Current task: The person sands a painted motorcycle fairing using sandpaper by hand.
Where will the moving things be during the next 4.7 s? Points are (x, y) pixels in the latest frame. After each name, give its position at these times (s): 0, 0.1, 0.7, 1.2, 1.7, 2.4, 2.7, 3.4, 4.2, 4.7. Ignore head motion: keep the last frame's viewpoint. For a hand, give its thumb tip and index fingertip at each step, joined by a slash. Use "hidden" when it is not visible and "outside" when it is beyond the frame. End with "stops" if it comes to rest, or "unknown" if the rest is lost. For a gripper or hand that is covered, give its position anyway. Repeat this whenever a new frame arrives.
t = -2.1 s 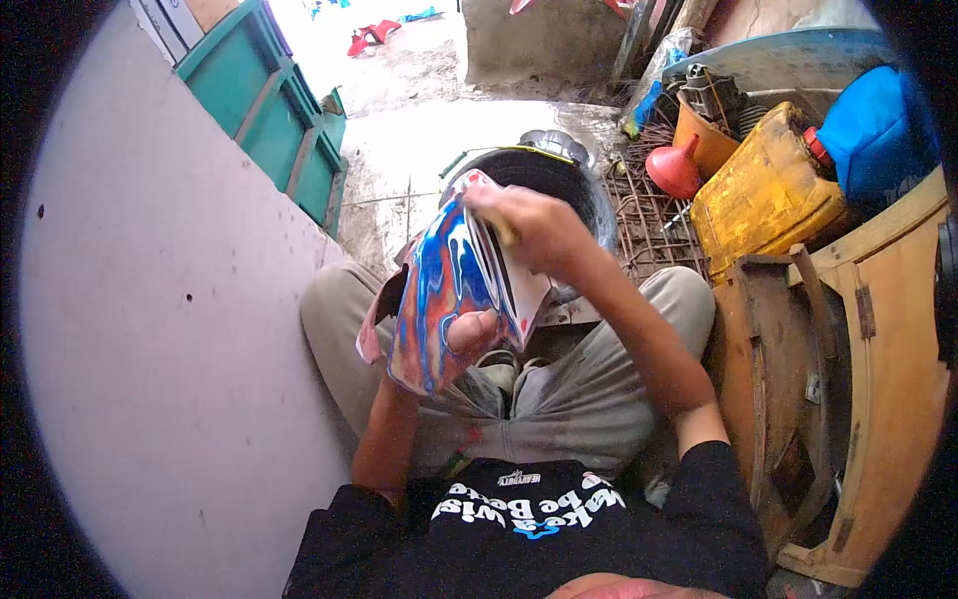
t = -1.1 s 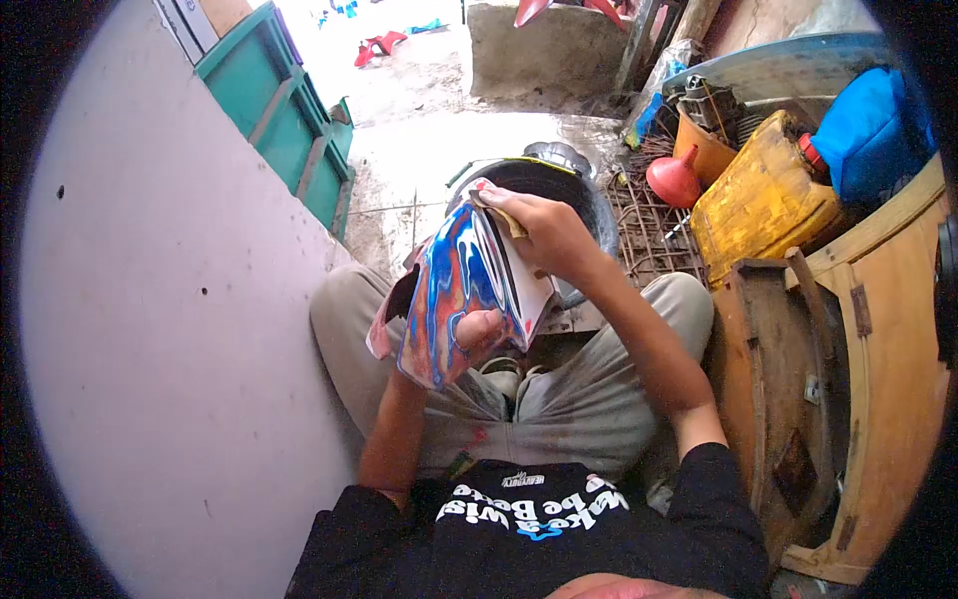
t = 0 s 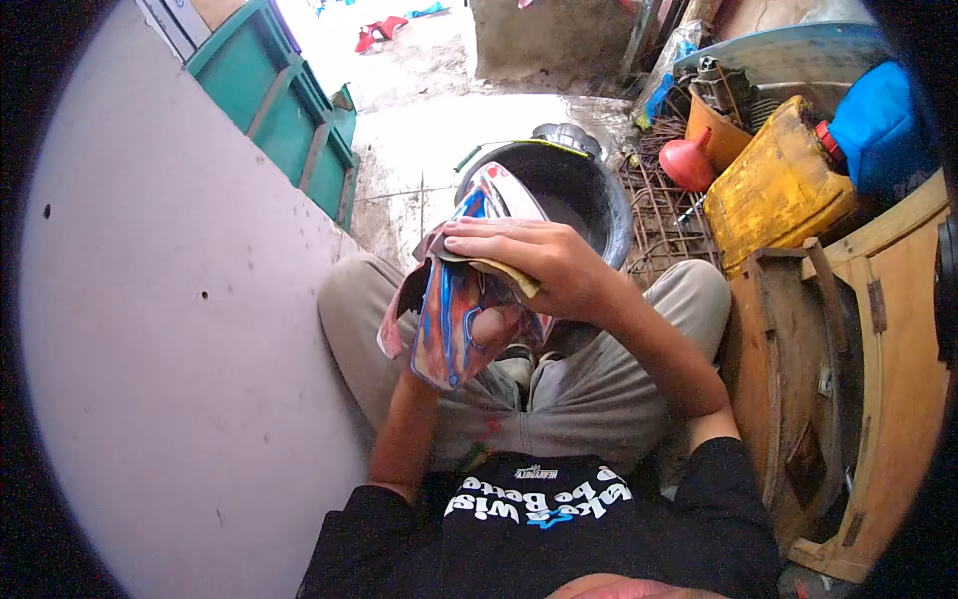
folded yellow-backed sandpaper: (494, 268) (511, 228) (517, 215) (507, 261) (498, 266) (512, 216) (519, 209) (496, 263) (514, 217) (515, 217)
right hand: (492, 272)/(451, 241) (508, 235)/(481, 200) (508, 223)/(487, 190) (497, 264)/(463, 234) (492, 266)/(461, 236) (506, 222)/(481, 191) (511, 214)/(486, 183) (491, 265)/(461, 235) (511, 212)/(492, 184) (510, 222)/(489, 186)

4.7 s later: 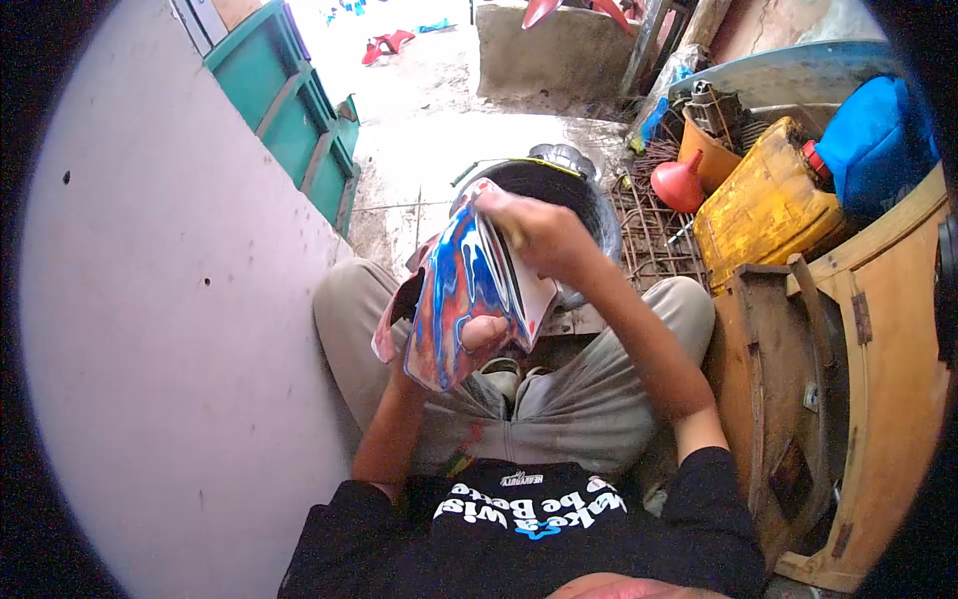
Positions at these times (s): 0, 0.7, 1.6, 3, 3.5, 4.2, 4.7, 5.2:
folded yellow-backed sandpaper: (506, 229) (507, 235) (514, 227) (483, 283) (494, 253) (480, 298) (508, 246) (524, 232)
right hand: (501, 234)/(482, 199) (502, 237)/(478, 205) (509, 237)/(490, 210) (482, 273)/(452, 240) (491, 259)/(463, 228) (470, 307)/(437, 275) (500, 257)/(481, 223) (512, 225)/(497, 198)

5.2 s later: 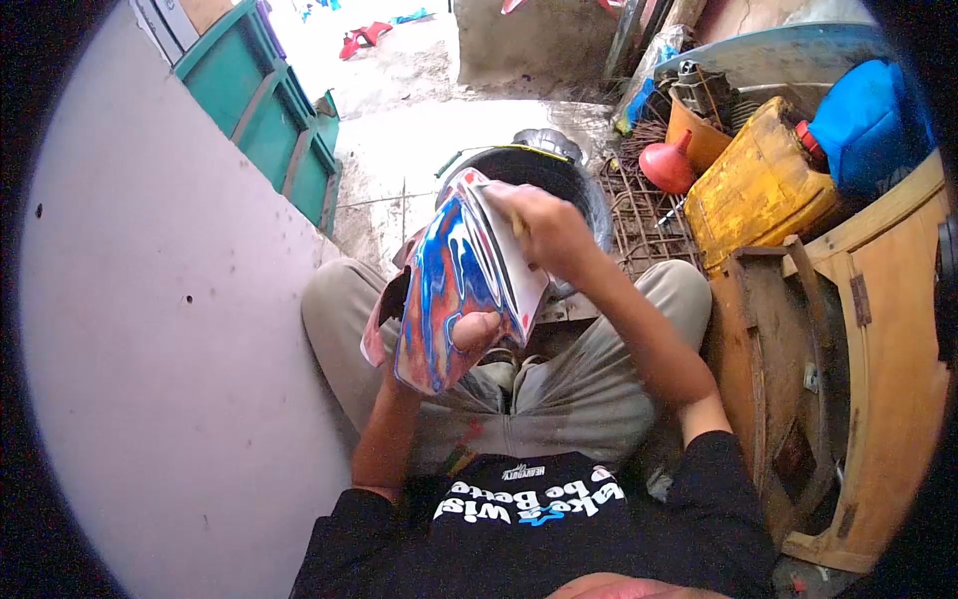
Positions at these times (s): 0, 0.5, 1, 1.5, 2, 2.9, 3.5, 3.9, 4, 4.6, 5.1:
folded yellow-backed sandpaper: (513, 223) (484, 268) (507, 214) (499, 231) (482, 278) (491, 291) (494, 291) (505, 251) (520, 236) (516, 244) (512, 235)
left hand: (500, 327)/(471, 250) (491, 318)/(467, 241) (509, 305)/(483, 231) (499, 321)/(475, 245) (492, 321)/(470, 242) (490, 319)/(467, 243) (489, 324)/(471, 252) unknown
right hand: (500, 217)/(484, 189) (483, 263)/(450, 236) (503, 225)/(484, 198) (498, 239)/(478, 208) (487, 276)/(450, 251) (486, 295)/(456, 263) (495, 278)/(468, 247) (503, 252)/(478, 219) (511, 247)/(489, 214) (504, 262)/(481, 222) (498, 254)/(476, 221)

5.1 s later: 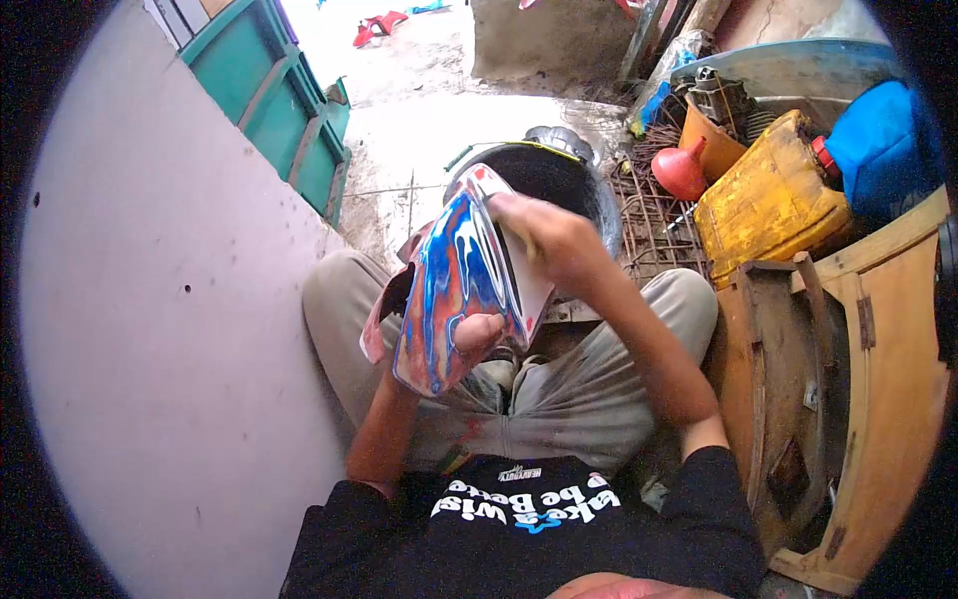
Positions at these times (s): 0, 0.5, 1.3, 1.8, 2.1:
folded yellow-backed sandpaper: (521, 235) (479, 296) (513, 216) (483, 252) (490, 263)
right hand: (506, 254)/(484, 219) (484, 280)/(448, 247) (507, 226)/(477, 195) (480, 246)/(448, 218) (482, 262)/(451, 225)

